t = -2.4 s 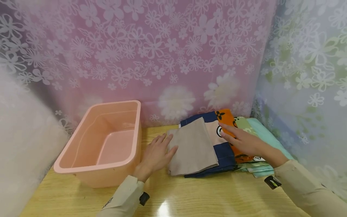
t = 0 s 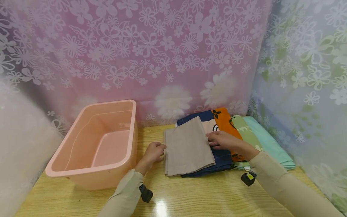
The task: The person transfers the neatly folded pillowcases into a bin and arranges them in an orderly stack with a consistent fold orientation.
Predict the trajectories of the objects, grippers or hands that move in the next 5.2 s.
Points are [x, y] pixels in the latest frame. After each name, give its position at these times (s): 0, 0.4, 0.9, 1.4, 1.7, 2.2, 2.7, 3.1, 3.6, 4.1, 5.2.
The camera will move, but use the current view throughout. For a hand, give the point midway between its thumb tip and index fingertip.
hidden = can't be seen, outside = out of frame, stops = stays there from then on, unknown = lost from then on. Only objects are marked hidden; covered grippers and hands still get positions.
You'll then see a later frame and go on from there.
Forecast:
folded gray-beige pillowcase: [188, 148] [188, 148] [188, 147] [188, 147] [188, 147] [187, 147] [187, 145] [190, 141] [195, 137] [184, 124] [140, 118]
left hand: [168, 145] [167, 146] [170, 147] [175, 147] [175, 149] [173, 147] [172, 141] [175, 135] [177, 129] [166, 115] [128, 106]
right hand: [210, 134] [210, 135] [208, 139] [207, 139] [206, 139] [205, 138] [206, 134] [208, 128] [213, 120] [206, 106] [165, 101]

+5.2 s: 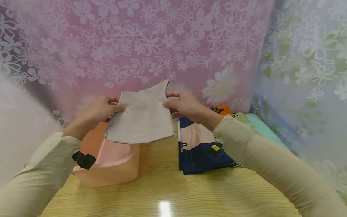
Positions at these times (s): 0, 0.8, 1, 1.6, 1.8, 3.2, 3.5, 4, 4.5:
folded gray-beige pillowcase: [143, 116] [117, 121] [112, 124] [104, 129] [103, 130] [113, 145] stops
left hand: [130, 105] [108, 112] [104, 117] [96, 124] [94, 126] [94, 125] [96, 122] [105, 112] [131, 107]
right hand: [167, 99] [141, 108] [137, 110] [127, 117] [127, 117] [125, 121] [123, 119] [132, 115] [160, 114]

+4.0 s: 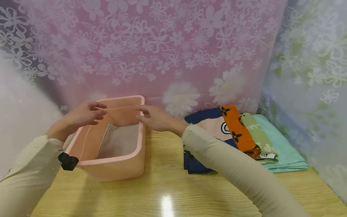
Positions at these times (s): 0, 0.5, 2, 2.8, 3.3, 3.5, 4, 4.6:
left hand: [113, 109] [138, 105] [192, 132] [187, 133] [190, 140] [192, 140] [195, 141] [195, 140]
right hand: [139, 113] [167, 112] [221, 124] [231, 120] [230, 128] [229, 129] [228, 131] [226, 128]

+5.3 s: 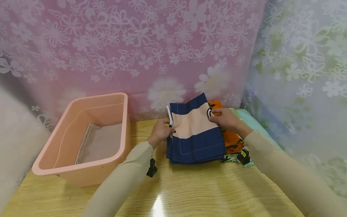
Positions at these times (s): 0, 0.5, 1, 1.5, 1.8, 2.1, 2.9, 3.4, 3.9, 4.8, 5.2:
navy and peach striped pillowcase: [195, 130] [193, 124] [188, 115] [177, 108] [167, 108] [151, 108] [115, 118] [95, 125] [86, 129] [84, 131] [94, 141]
left hand: [178, 128] [175, 119] [168, 109] [155, 102] [147, 100] [133, 102] [100, 107] [83, 114] [77, 121] [75, 123] [74, 119]
right hand: [213, 114] [213, 107] [211, 97] [201, 88] [193, 87] [179, 87] [146, 96] [130, 103] [122, 107] [118, 110] [113, 114]

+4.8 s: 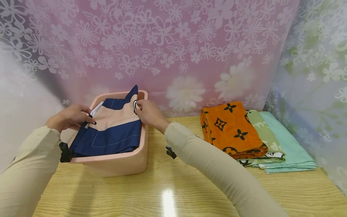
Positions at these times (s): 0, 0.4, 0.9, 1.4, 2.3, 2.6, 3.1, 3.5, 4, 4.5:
navy and peach striped pillowcase: [111, 127] [121, 136] stops
left hand: [100, 118] [100, 114] [112, 111] [128, 104] [178, 110] [188, 112] [208, 120] [209, 124] [212, 127] [208, 128]
right hand: [139, 107] [135, 111] [142, 109] [161, 108] [212, 108] [225, 108] [241, 116] [248, 120] [254, 120] [254, 122]

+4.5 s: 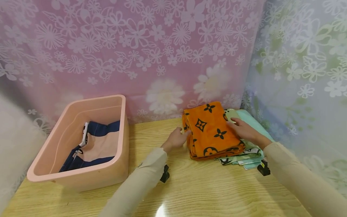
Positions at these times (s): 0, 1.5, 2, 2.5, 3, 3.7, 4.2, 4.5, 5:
orange pillowcase with black motifs: [212, 131] [211, 130] [209, 127] [198, 121] [179, 114] [151, 107] [126, 109] [113, 111] [96, 114]
left hand: [189, 129] [201, 131] [197, 125] [189, 116] [178, 107] [148, 100] [120, 99] [107, 103] [89, 107]
right hand: [232, 120] [230, 124] [228, 120] [224, 111] [214, 100] [187, 92] [161, 93] [149, 96] [130, 100]

